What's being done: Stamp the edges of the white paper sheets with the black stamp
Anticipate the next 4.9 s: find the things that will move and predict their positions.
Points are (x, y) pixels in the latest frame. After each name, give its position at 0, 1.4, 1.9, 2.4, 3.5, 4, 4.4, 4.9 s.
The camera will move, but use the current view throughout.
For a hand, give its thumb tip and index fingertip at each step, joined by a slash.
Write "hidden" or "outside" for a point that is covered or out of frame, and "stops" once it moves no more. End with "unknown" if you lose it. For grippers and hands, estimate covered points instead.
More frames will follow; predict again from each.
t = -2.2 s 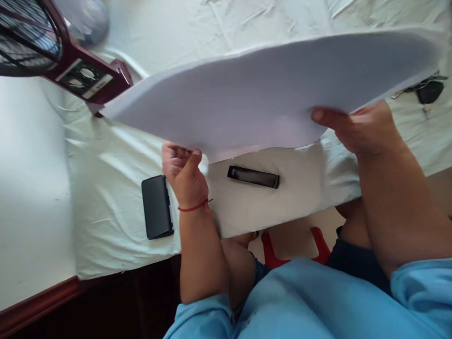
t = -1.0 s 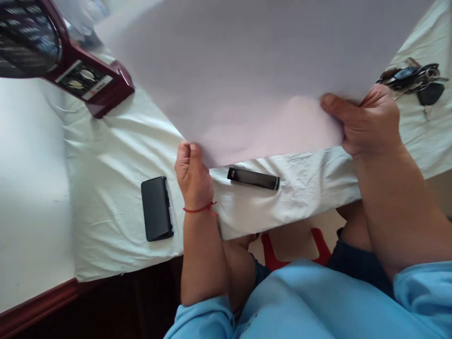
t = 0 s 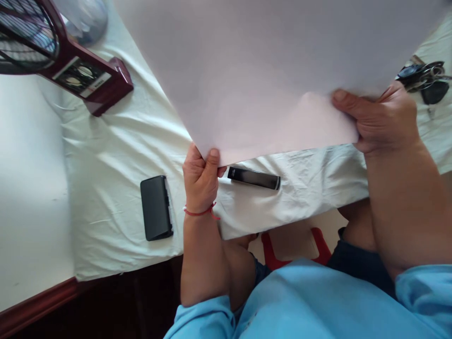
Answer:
stack of white paper sheets: (277, 64) (314, 63) (319, 72) (327, 79) (318, 78) (288, 78) (286, 102) (288, 81)
black stapler: (254, 178) (235, 161) (224, 158) (221, 157) (241, 167) (250, 175) stops
left hand: (222, 144)/(215, 144) (235, 165)/(235, 155) (225, 164)/(223, 150) (220, 167)/(225, 148) (245, 166)/(244, 160) (188, 136)/(199, 149) (217, 139)/(209, 164) (223, 141)/(213, 156)
right hand: (330, 100)/(331, 85) (334, 89)/(346, 87) (335, 97)/(350, 91) (343, 99)/(356, 95) (342, 82)/(351, 92) (326, 80)/(332, 87) (322, 93)/(313, 102) (337, 79)/(333, 81)

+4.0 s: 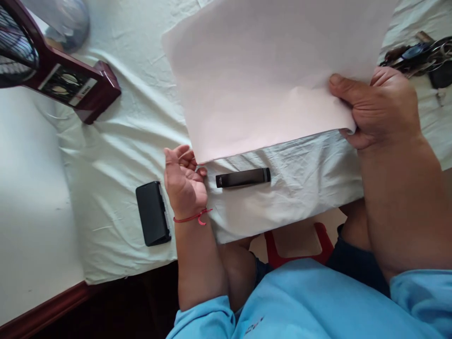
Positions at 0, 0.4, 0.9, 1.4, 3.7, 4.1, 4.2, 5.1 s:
stack of white paper sheets: (275, 71) (275, 98) (274, 75) (276, 71) (257, 73) (259, 68) (262, 70) (289, 82)
left hand: (172, 142)/(189, 153) (203, 143)/(199, 169) (209, 145)/(203, 160) (202, 142)/(200, 161) (183, 141)/(189, 153) (192, 139)/(197, 152) (196, 138)/(201, 158) (219, 151)/(213, 157)
right hand: (315, 71)/(326, 78) (313, 86)/(305, 95) (329, 68)/(326, 70) (336, 64)/(328, 65) (302, 110)/(304, 100) (317, 89)/(320, 81) (314, 86)/(319, 82) (316, 98)/(324, 97)

